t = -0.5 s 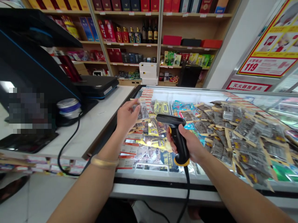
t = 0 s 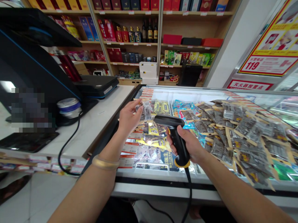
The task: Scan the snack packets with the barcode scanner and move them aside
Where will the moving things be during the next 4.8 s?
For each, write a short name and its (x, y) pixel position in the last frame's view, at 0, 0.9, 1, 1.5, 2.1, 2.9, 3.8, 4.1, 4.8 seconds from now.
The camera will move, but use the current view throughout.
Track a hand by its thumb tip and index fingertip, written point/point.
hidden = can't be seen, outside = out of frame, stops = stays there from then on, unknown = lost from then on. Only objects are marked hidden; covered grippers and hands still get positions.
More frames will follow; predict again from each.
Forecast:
black and yellow barcode scanner: (177, 139) (284, 124) outside outside (255, 121) (181, 143) (179, 147) (238, 134) outside
clear snack packet with tan edges: (146, 111) (228, 99) (249, 101) (262, 108) hidden hidden hidden hidden hidden
clear snack packet with tan edges: (129, 119) (129, 119) (129, 119) (129, 119) (129, 119) (139, 120) (142, 123) (169, 109) (252, 108)
left hand: (142, 107)/(142, 100) (210, 102)/(206, 87) (231, 100)/(226, 86) (249, 112)/(241, 101) (162, 100)/(159, 92) (141, 115)/(136, 110) (148, 116)/(140, 111) (179, 103)/(168, 98) (254, 110)/(250, 99)
right hand: (176, 126)/(169, 135) outside/(266, 115) outside/(294, 114) outside/(294, 118) (278, 97)/(239, 111) (182, 129)/(172, 137) (179, 133)/(169, 143) (251, 119)/(220, 127) outside

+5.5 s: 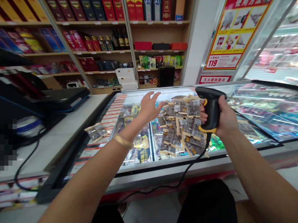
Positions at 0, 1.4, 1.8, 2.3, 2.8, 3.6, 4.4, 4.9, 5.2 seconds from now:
black and yellow barcode scanner: (211, 108) (129, 144) (131, 139) (212, 103) (205, 106) (207, 105) (206, 105) (144, 127) (144, 132)
clear snack packet with tan edges: (96, 132) (104, 131) (108, 130) (168, 105) (186, 111) (188, 109) (188, 109) hidden hidden
left hand: (162, 102)/(159, 93) (110, 120)/(105, 117) (113, 120)/(108, 118) (167, 90)/(163, 89) (190, 114)/(186, 101) (189, 120)/(183, 104) (182, 117)/(178, 103) (131, 123)/(130, 123) (128, 123)/(127, 123)
right hand: (221, 92)/(204, 104) (123, 133)/(125, 143) (129, 127)/(127, 137) (222, 86)/(204, 97) (212, 94)/(199, 100) (215, 90)/(203, 100) (216, 89)/(202, 100) (143, 111)/(139, 123) (142, 118)/(139, 128)

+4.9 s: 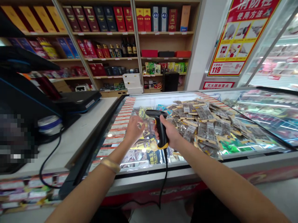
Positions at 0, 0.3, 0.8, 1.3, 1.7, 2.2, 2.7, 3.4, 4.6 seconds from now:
black and yellow barcode scanner: (160, 127) (158, 132) (159, 133) (159, 131) (188, 141) (199, 150) (193, 157) (193, 153) (139, 154)
clear snack packet with tan edges: hidden hidden hidden hidden hidden (182, 130) (168, 120) (168, 122) (109, 137)
left hand: (143, 124)/(143, 124) (141, 124)/(140, 124) (148, 126)/(146, 126) (143, 122)/(142, 116) (164, 122)/(161, 118) (185, 135)/(177, 129) (166, 118)/(160, 120) (166, 118)/(162, 121) (107, 138)/(107, 136)
right hand: (159, 112)/(155, 123) (156, 119)/(153, 128) (158, 120)/(153, 129) (159, 116)/(154, 126) (195, 136)/(182, 137) (209, 144)/(192, 142) (198, 146)/(185, 151) (199, 142)/(185, 146) (137, 136)/(134, 146)

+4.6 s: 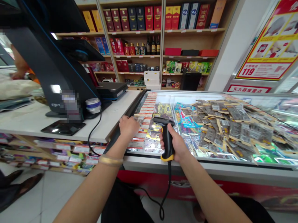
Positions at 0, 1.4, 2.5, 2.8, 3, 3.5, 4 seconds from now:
black and yellow barcode scanner: (167, 138) (246, 152) (237, 153) (237, 153) (237, 153) (190, 144) (179, 142)
clear snack packet with tan edges: hidden (215, 133) (200, 116) (200, 117) (201, 117) (153, 117) (145, 120)
left hand: (134, 122)/(133, 121) (212, 136)/(201, 136) (199, 122)/(193, 115) (199, 123)/(193, 115) (200, 122)/(193, 116) (149, 115)/(146, 110) (149, 124)/(145, 117)
right hand: (167, 122)/(161, 131) (259, 142)/(233, 142) (243, 145)/(225, 148) (242, 145)/(224, 147) (242, 145)/(225, 148) (193, 132)/(182, 139) (179, 124)/(172, 135)

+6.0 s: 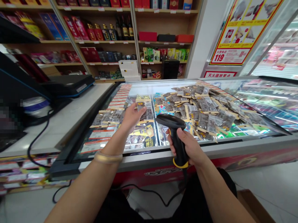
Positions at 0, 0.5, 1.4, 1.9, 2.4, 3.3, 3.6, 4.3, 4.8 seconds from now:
black and yellow barcode scanner: (177, 139) (175, 140) (142, 132) (200, 131) (245, 143) (232, 140) (220, 146) (208, 155) (168, 137)
clear snack packet with tan edges: (145, 111) (144, 110) (114, 116) (116, 114) stops
clear snack packet with tan edges: hidden hidden hidden hidden (201, 118) (179, 122) (175, 120) (172, 118) (117, 112)
left hand: (149, 107)/(145, 105) (148, 108)/(145, 105) (105, 112)/(103, 111) (156, 107)/(155, 105) (208, 122)/(194, 120) (178, 122)/(175, 121) (173, 124)/(171, 120) (171, 124)/(170, 117) (113, 115)/(114, 109)
right hand: (177, 127)/(168, 134) (177, 128)/(169, 136) (140, 117)/(137, 128) (212, 118)/(191, 123) (264, 135)/(233, 135) (248, 134)/(223, 133) (232, 143)/(211, 140) (211, 150)/(198, 152) (169, 119)/(161, 130)

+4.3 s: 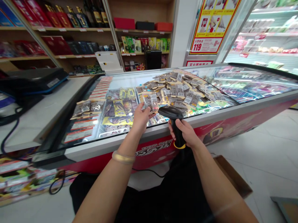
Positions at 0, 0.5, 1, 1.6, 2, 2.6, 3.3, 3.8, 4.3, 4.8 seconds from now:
black and yellow barcode scanner: (176, 125) (143, 115) (112, 122) (113, 122) (118, 120) (184, 113) (212, 115) (213, 115) (163, 123) (155, 121)
clear snack packet with tan edges: (149, 102) (97, 103) (78, 115) (81, 124) (79, 124) (76, 123) stops
clear snack packet with tan edges: hidden hidden hidden hidden hidden hidden (190, 98) (178, 101) (136, 108) (132, 108)
left hand: (150, 108)/(149, 103) (93, 106)/(94, 100) (74, 119)/(69, 115) (83, 123)/(77, 119) (91, 114)/(85, 107) (158, 94)/(155, 89) (192, 102)/(186, 98) (170, 92)/(167, 95) (135, 105)/(132, 108) (127, 108)/(123, 108)
right hand: (176, 119)/(171, 125) (141, 99)/(138, 111) (108, 105)/(102, 118) (109, 104)/(105, 119) (115, 101)/(112, 115) (193, 101)/(178, 108) (224, 105)/(208, 111) (226, 106)/(207, 109) (167, 114)/(157, 120) (160, 108)/(149, 116)

